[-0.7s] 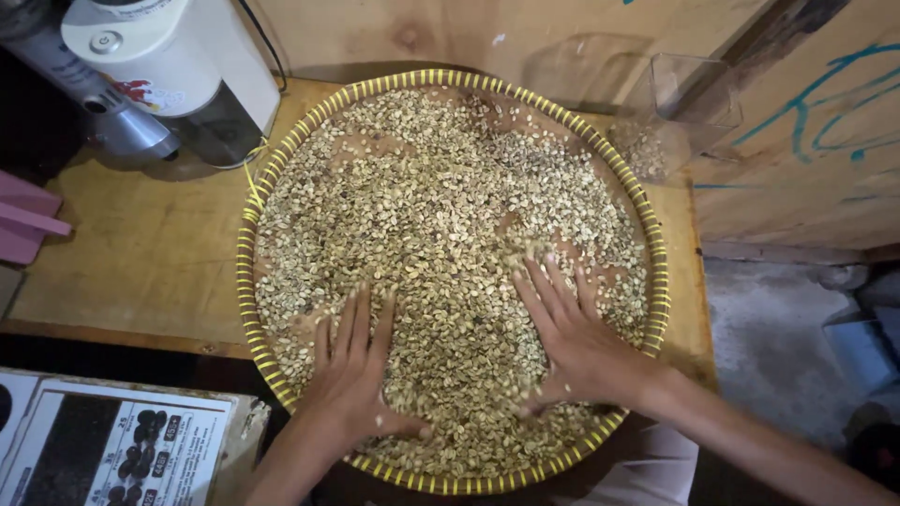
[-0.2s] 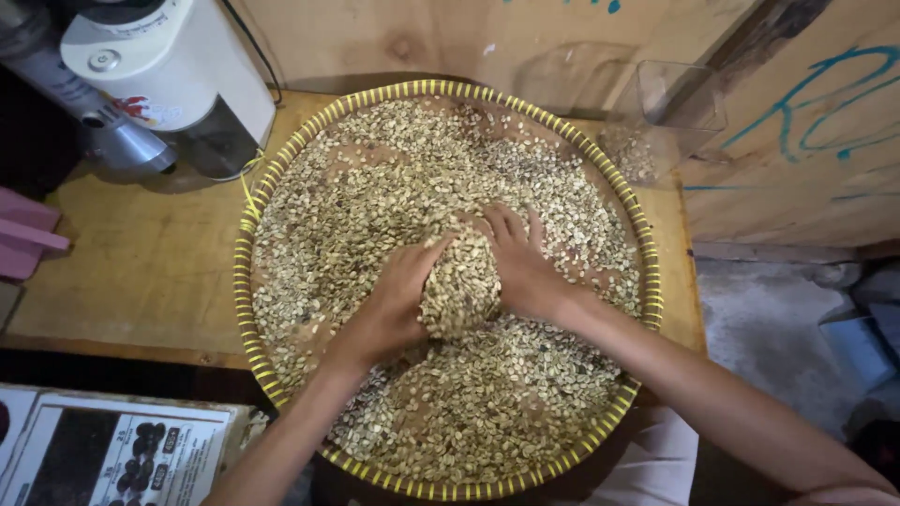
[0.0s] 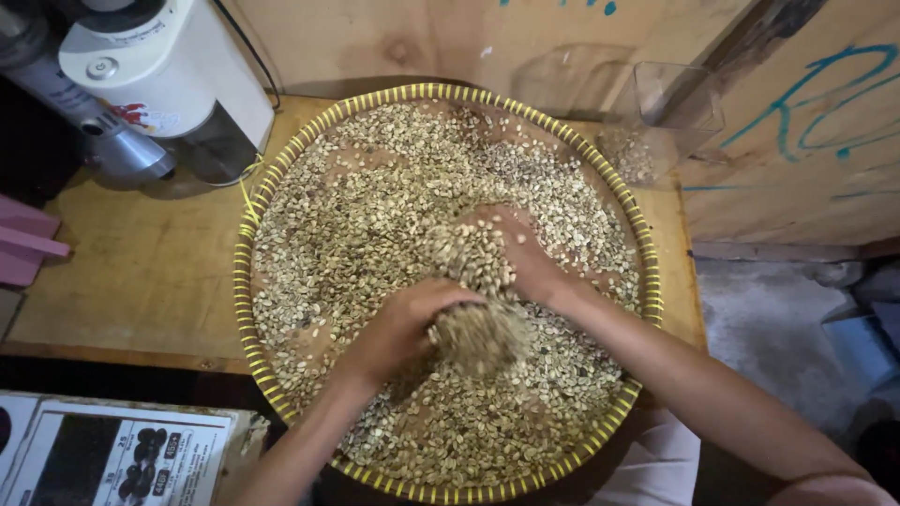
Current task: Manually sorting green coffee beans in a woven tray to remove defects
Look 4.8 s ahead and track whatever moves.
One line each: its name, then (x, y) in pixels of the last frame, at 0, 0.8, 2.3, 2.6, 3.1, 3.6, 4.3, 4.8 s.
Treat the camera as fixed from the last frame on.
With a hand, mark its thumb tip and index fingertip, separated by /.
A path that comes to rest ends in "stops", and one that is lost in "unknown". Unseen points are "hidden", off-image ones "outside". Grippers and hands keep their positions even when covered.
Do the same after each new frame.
left hand: (468, 344)/(487, 308) (359, 232)/(361, 214) (406, 207)/(397, 187) (376, 207)/(354, 191) (476, 368)/(461, 274) (403, 306)/(446, 268) (401, 284)/(401, 266) (385, 280)/(381, 279)
right hand: (473, 275)/(471, 228) (399, 271)/(394, 234) (445, 339)/(440, 273) (424, 289)/(407, 219) (494, 355)/(483, 287) (487, 311)/(466, 267) (417, 345)/(410, 285) (447, 284)/(427, 264)

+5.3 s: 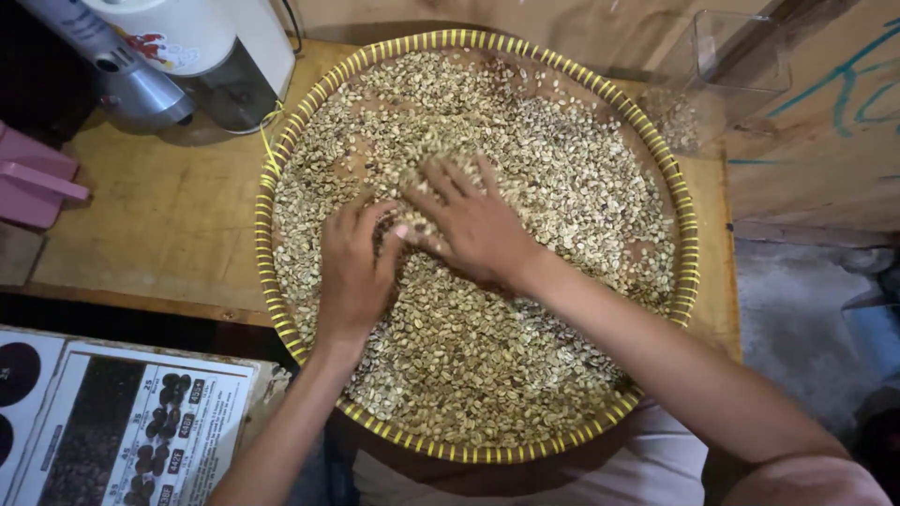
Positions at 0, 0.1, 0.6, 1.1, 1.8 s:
left hand: (402, 225)/(396, 204) (429, 241)/(416, 200) (433, 240)/(414, 195) (419, 265)/(419, 220) (428, 287)/(418, 228)
right hand: (405, 238)/(400, 188) (420, 223)/(422, 171) (499, 316)/(489, 241) (435, 295)/(422, 232) (499, 400)/(469, 281)

